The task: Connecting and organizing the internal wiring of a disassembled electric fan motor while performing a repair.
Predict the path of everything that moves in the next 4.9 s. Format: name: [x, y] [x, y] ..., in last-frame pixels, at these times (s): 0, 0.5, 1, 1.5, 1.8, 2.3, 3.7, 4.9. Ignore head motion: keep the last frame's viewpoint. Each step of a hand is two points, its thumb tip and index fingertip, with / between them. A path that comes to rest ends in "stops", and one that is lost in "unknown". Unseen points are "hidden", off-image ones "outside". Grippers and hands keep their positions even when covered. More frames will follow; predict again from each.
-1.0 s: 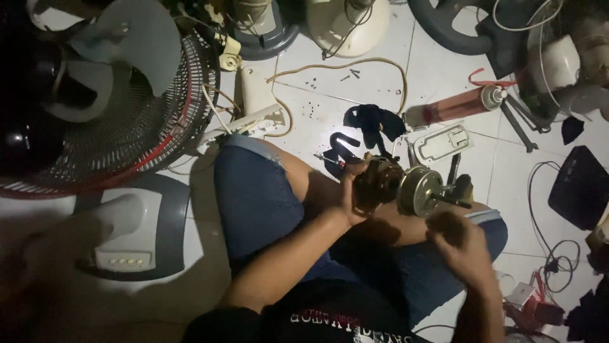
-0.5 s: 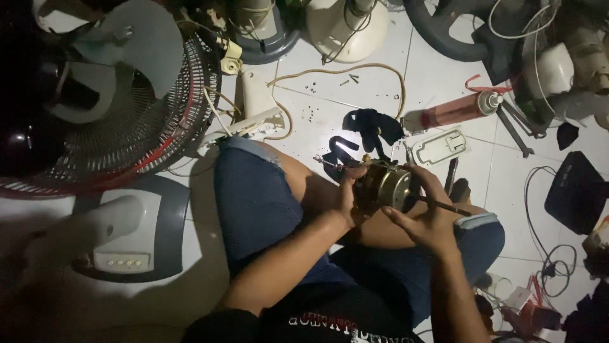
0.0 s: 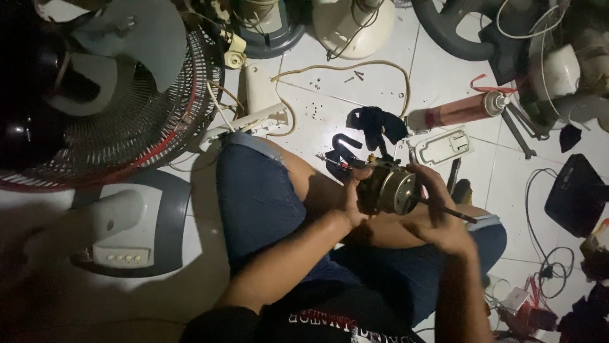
left hand: [373, 169]/[380, 165] [368, 177]/[386, 171] [368, 174]/[380, 171] [372, 173]/[371, 183] [379, 185]/[380, 179] [360, 170]/[372, 175] [370, 179]/[391, 172] [377, 166]/[382, 172]
right hand: [394, 220]/[414, 166] [417, 187]/[409, 175] [408, 185]/[402, 181] [409, 186]/[411, 184] [400, 186]/[401, 179] [410, 191]/[403, 186] [377, 207]/[406, 171] [389, 213]/[414, 186]

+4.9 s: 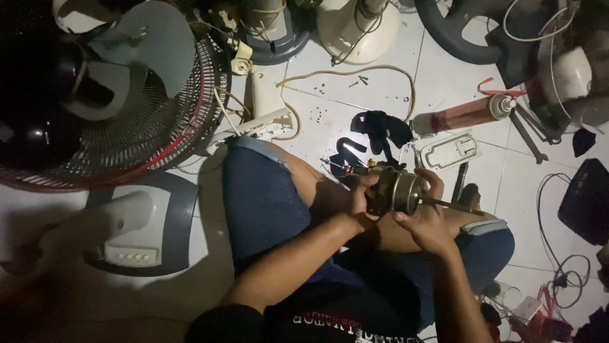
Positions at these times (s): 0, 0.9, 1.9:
right hand: [394, 216]/[420, 189] [386, 206]/[395, 178] [401, 195]/[415, 176]

